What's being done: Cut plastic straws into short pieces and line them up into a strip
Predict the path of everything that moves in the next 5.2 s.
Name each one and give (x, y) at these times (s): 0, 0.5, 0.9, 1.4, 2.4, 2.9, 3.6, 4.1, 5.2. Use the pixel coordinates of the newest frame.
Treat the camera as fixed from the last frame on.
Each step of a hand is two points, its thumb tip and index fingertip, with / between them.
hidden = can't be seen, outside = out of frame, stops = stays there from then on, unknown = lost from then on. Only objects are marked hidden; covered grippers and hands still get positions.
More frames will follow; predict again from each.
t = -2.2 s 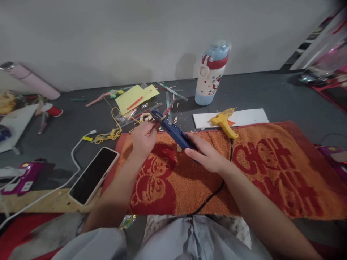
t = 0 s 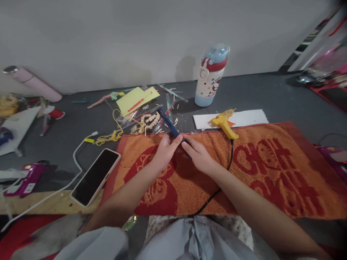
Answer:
blue-handled cutting pliers: (173, 131) (184, 129) (184, 129) (186, 127) (190, 125) (190, 124) (188, 127) (189, 128) (183, 131)
thin pale straw piece: hidden hidden hidden hidden hidden hidden (145, 129) (146, 130) (152, 116)
left hand: (183, 135)/(181, 133) (171, 131)/(172, 133) (154, 156)/(154, 156) (170, 154)/(170, 154) (174, 156)/(175, 158) (176, 155)/(174, 157) (147, 134)/(146, 134) (146, 135)/(145, 130) (154, 118)/(153, 116)
right hand: (182, 143)/(175, 137) (189, 139)/(186, 144) (190, 139)/(189, 145) (191, 138)/(191, 143) (195, 133)/(194, 140) (195, 133)/(193, 140) (193, 135)/(192, 141) (193, 136)/(192, 141) (189, 140)/(185, 145)

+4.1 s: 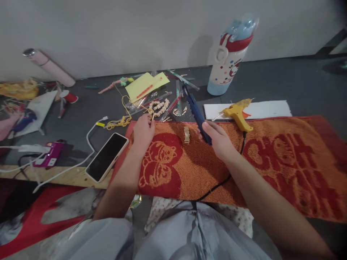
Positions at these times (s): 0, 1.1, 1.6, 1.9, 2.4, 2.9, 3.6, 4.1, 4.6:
blue-handled cutting pliers: (197, 114) (192, 117) (184, 124) (182, 126) (181, 125) (183, 127) (202, 110) (200, 110) (199, 110)
thin pale straw piece: (152, 116) (160, 100) (161, 105) (160, 108) (160, 108) (160, 106) (185, 142) stops
left hand: (153, 121)/(151, 116) (161, 102)/(161, 101) (159, 106)/(161, 106) (161, 108)/(164, 110) (165, 110)/(166, 110) (163, 108)/(163, 112) (183, 144)/(180, 147) (179, 145)/(181, 145) (182, 144)/(181, 143)
right hand: (202, 123)/(200, 129) (197, 127)/(192, 132) (191, 138)/(186, 126) (190, 141)/(185, 127) (190, 140)/(185, 128) (190, 138)/(185, 129) (207, 119)/(205, 128) (206, 120)/(202, 127) (205, 121)/(201, 128)

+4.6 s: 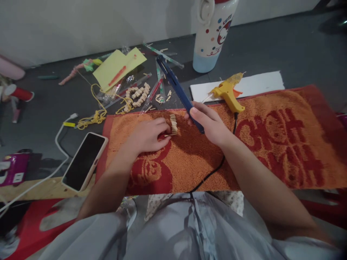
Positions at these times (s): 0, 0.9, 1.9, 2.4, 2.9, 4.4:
blue-handled cutting pliers: (181, 95) (179, 96) (178, 97) (170, 115) hidden (164, 117)
thin pale straw piece: (171, 134) (171, 134) (161, 119) (129, 100) (130, 96) (135, 102)
left hand: (169, 136)/(168, 135) (167, 136)/(167, 136) (157, 123)/(157, 122) (128, 103)/(128, 103) (129, 102)/(130, 101) (142, 107)/(128, 103)
right hand: (189, 108)/(187, 117) (188, 109)/(185, 117) (188, 112)/(182, 116) (177, 128)/(172, 118) unknown

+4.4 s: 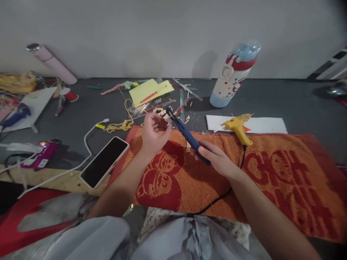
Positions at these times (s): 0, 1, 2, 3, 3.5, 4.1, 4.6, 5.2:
left hand: (172, 125)/(162, 120) (196, 142)/(190, 133) (167, 123)/(166, 129) (170, 125)/(167, 132) (169, 124)/(165, 133) (196, 139)/(191, 133) (197, 140)/(190, 136) (196, 139)/(189, 136)
right hand: (198, 148)/(189, 147) (193, 148)/(182, 139) (194, 148)/(186, 143) (200, 148)/(193, 154) (197, 148)/(189, 148) (195, 146)/(184, 140) stops

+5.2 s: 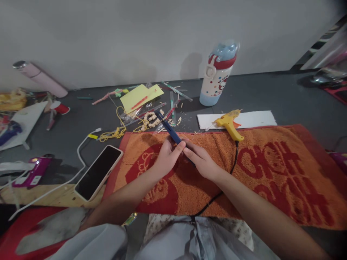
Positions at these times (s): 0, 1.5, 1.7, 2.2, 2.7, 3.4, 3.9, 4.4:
blue-handled cutting pliers: (173, 135) (177, 143) (177, 143) (178, 142) (178, 147) stops
left hand: (185, 141)/(180, 138) (157, 124)/(161, 123) (158, 124)/(161, 124) (160, 124)/(163, 124) (162, 124)/(164, 125) (161, 125)/(162, 127) (160, 124)/(160, 128) (159, 124)/(157, 129)
right hand: (183, 148)/(175, 143) (185, 151)/(182, 161) (185, 151)/(180, 159) (185, 153)/(176, 146) (182, 163)/(174, 150) (184, 160)/(174, 153) (187, 160)/(182, 162) (185, 158)/(176, 154)

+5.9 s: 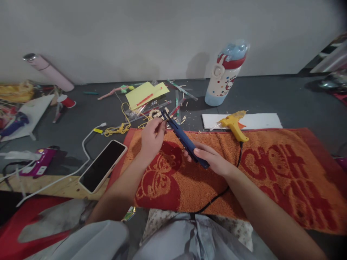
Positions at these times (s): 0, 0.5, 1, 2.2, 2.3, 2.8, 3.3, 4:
left hand: (165, 123)/(167, 128) (165, 122)/(165, 129) (166, 122)/(165, 129) (167, 120)/(164, 131) (167, 120)/(164, 131) (166, 120)/(163, 131) (176, 125)/(176, 130) (189, 139)/(185, 136)
right hand: (193, 150)/(186, 152) (193, 150)/(186, 153) (193, 150)/(186, 152) (191, 151)/(182, 149) (191, 151)/(183, 150) (189, 152)/(185, 154) (191, 147)/(185, 149) (188, 150)/(179, 141)

